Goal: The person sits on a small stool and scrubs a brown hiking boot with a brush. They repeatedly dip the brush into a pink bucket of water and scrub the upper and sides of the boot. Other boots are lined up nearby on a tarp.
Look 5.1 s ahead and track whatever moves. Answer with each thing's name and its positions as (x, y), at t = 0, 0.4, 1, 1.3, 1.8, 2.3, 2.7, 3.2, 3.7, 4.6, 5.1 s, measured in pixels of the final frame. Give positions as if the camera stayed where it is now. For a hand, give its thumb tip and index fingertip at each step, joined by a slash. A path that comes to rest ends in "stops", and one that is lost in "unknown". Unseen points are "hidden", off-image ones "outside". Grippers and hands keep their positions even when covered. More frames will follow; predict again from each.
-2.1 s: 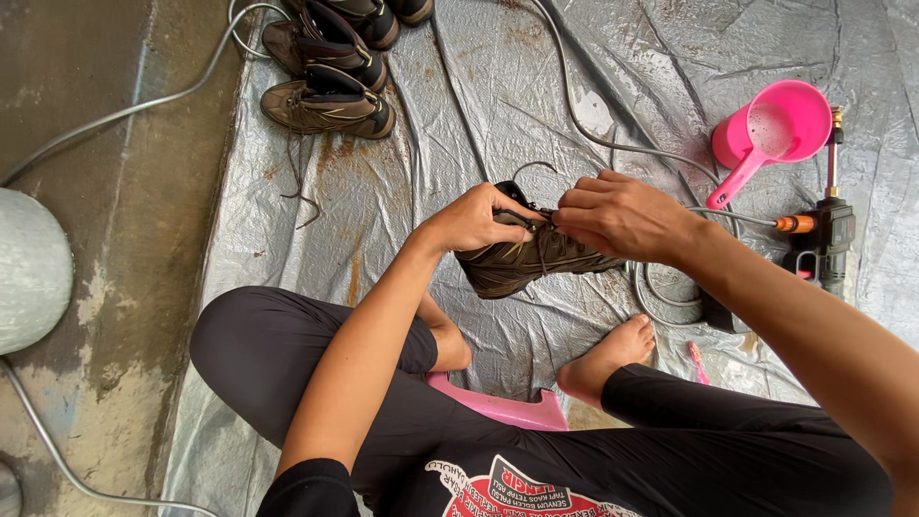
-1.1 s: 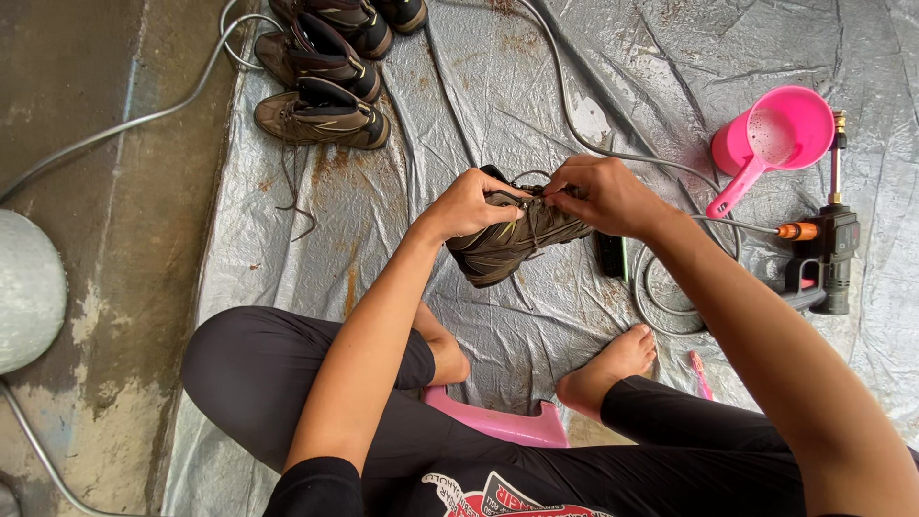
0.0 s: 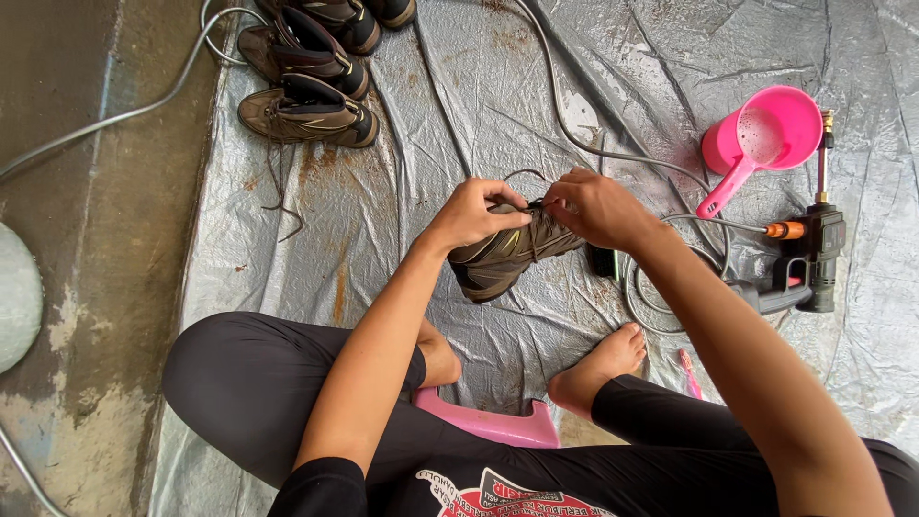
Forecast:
brown hiking boot: (518, 238) (527, 212) (530, 216) (540, 221) (529, 226) (529, 217) (523, 217) (526, 225) (527, 224) (519, 214) (527, 233)
dark boot lace: (538, 210) (551, 192) (557, 202) (556, 197) (541, 203) (569, 180) (568, 197) (535, 194) (531, 191) (573, 171) (537, 215)
left hand: (526, 221)/(527, 202) (512, 211)/(517, 200) (503, 204)/(482, 221) (522, 202)/(497, 221) (513, 204)/(487, 219) (501, 210)/(487, 225) (493, 211)/(482, 207) (509, 217)/(494, 206) (505, 218)/(495, 181) (508, 215)/(495, 203) (521, 229)/(513, 221)
right hand: (551, 211)/(549, 209) (586, 190)/(588, 186) (596, 205)/(593, 208) (599, 194)/(608, 162) (557, 214)/(558, 203) (627, 173)/(632, 178) (647, 197)/(647, 201) (543, 207)/(544, 205) (545, 200)/(551, 200) (559, 216)/(587, 209) (529, 239)/(548, 234)

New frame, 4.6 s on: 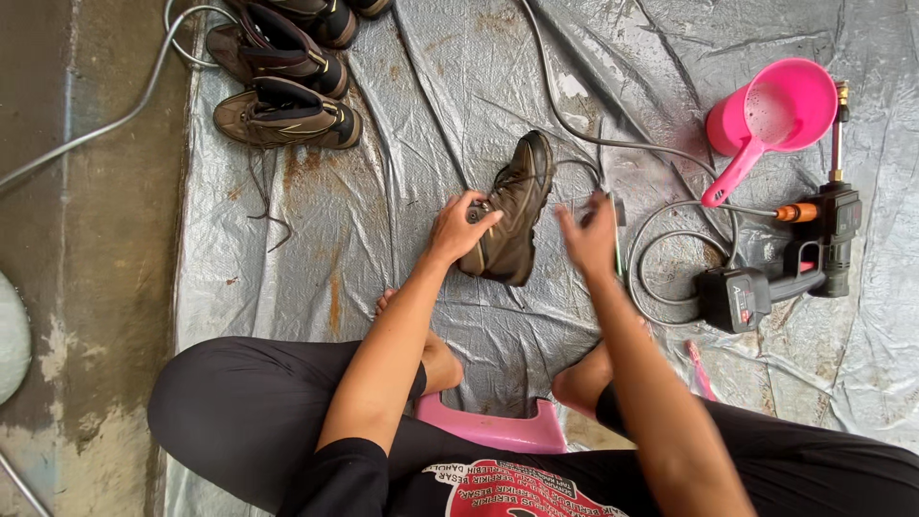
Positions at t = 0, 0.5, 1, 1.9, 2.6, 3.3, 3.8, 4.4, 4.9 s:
brown hiking boot: (513, 211) (522, 231) (532, 226) (528, 227) (527, 228) (523, 218) stops
dark boot lace: (567, 162) (531, 211) (531, 211) (539, 207) (540, 208) (527, 198) (524, 192) (518, 188) (518, 203)
left hand: (500, 214)/(487, 200) (515, 225)/(507, 217) (517, 233)/(516, 212) (513, 190)/(521, 155) (530, 213)/(530, 209) (521, 199)/(521, 194) (517, 185)/(509, 203) (516, 202)/(491, 212) (497, 180)/(480, 201)
right hand: (554, 213)/(584, 202) (524, 239)/(544, 230) (563, 232)/(560, 222) (545, 210)/(544, 209) (545, 209)/(544, 208) (534, 201)/(529, 189) (529, 204)/(525, 190) (527, 191)/(525, 183) (520, 204)/(519, 203)

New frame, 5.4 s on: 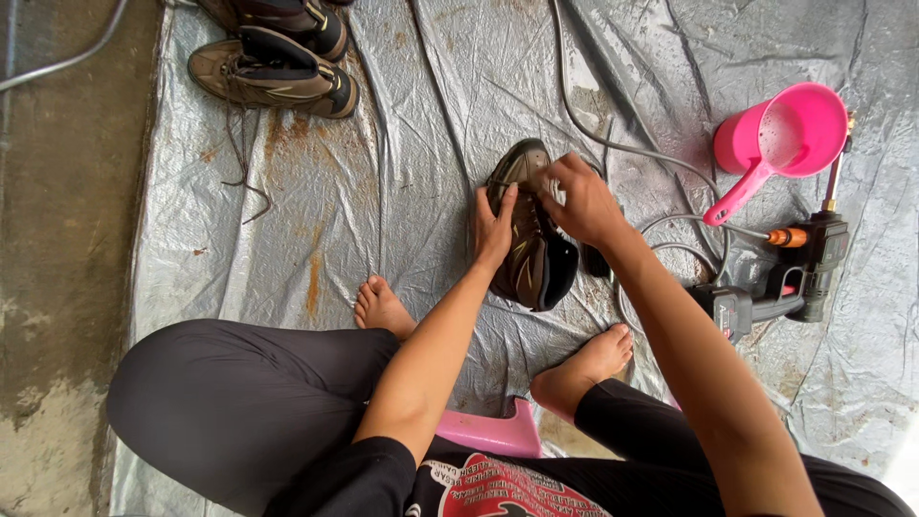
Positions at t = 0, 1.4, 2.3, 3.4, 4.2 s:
right hand: (540, 196)/(542, 183) (586, 184)/(585, 156) (540, 220)/(547, 216) (549, 206)/(549, 205) (542, 220)/(544, 215)

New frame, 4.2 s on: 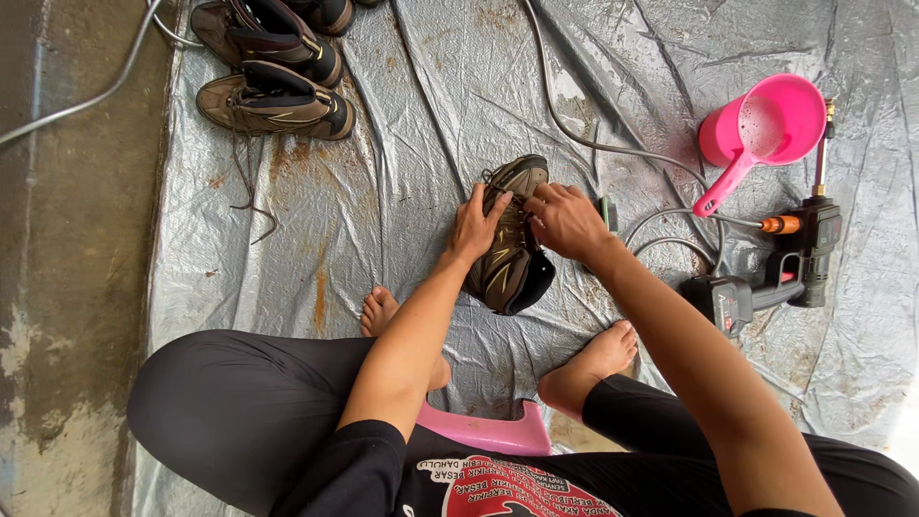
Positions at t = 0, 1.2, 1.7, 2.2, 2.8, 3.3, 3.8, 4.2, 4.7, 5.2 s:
brown hiking boot: (511, 233) (500, 214) (502, 209) (503, 213) (502, 204) (513, 219) (501, 217) (500, 221) (498, 215) (492, 217)
dark boot lace: (524, 210) (504, 190) (564, 186) (524, 205) (515, 193) (522, 191) (503, 197) (507, 192) (533, 164) (481, 169)
left hand: (505, 195)/(490, 198) (513, 219)/(493, 206) (500, 207)/(489, 206) (498, 211)/(505, 193) (534, 214)/(517, 218) (501, 234)/(510, 217) (503, 204)/(490, 204) (491, 167)/(500, 179) (529, 120)/(540, 137) (440, 84)/(399, 94)
right hand: (532, 221)/(534, 215) (507, 191)/(507, 188) (603, 130)/(603, 130) (524, 211)/(528, 209) (516, 209)/(516, 191) (535, 176)/(531, 168) (503, 228)/(500, 203) (513, 235)/(511, 208) (497, 213)/(498, 178) (510, 224)/(508, 229)

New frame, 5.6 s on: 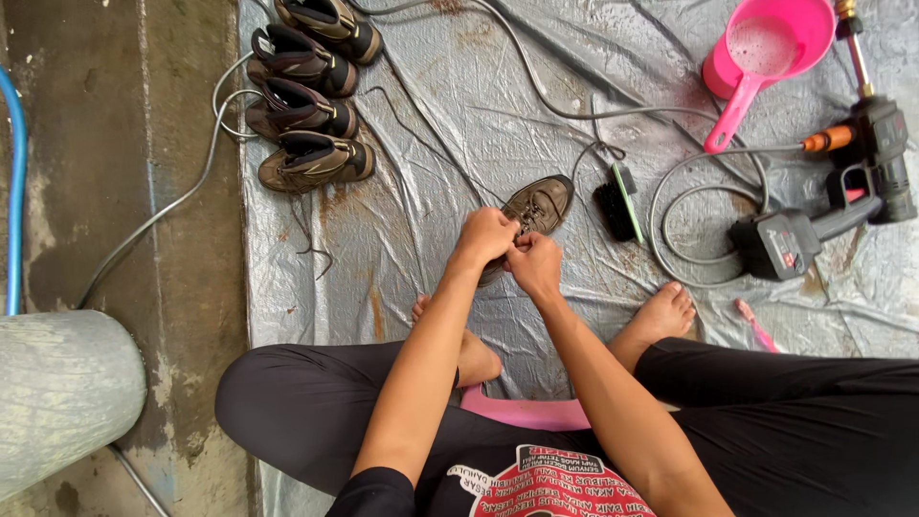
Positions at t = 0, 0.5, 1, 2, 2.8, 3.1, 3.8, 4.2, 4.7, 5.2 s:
dark boot lace: (526, 220) (543, 226) (538, 223) (526, 215) (531, 208) (548, 197) (533, 202) (549, 160) (538, 189) (563, 146)
left hand: (521, 226)/(516, 230) (527, 245)/(521, 237) (533, 247)/(527, 227) (524, 236)/(522, 225) (521, 232)/(524, 227) (519, 233)/(523, 227) (520, 225)/(523, 220) stops
right hand: (510, 247)/(512, 247) (549, 232)/(553, 222) (547, 219)/(542, 216) (529, 216)/(534, 212) (533, 208)/(539, 213) (565, 182)/(571, 177) (534, 208)/(544, 206) (563, 128)/(567, 130) (538, 190)/(552, 192) (580, 101)/(602, 114)

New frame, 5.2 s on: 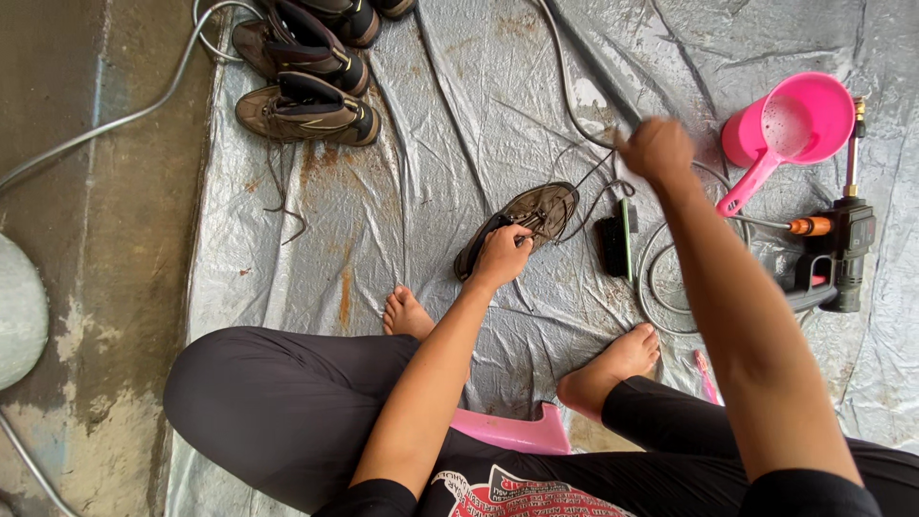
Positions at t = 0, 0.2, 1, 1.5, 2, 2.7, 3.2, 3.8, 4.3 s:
dark boot lace: (587, 174) (567, 193) (559, 196) (549, 209) (547, 217) stops
right hand: (618, 135)/(634, 153) (556, 214)/(561, 226) (549, 214)/(556, 223) (536, 217)/(542, 224) (548, 215)/(548, 226) stops

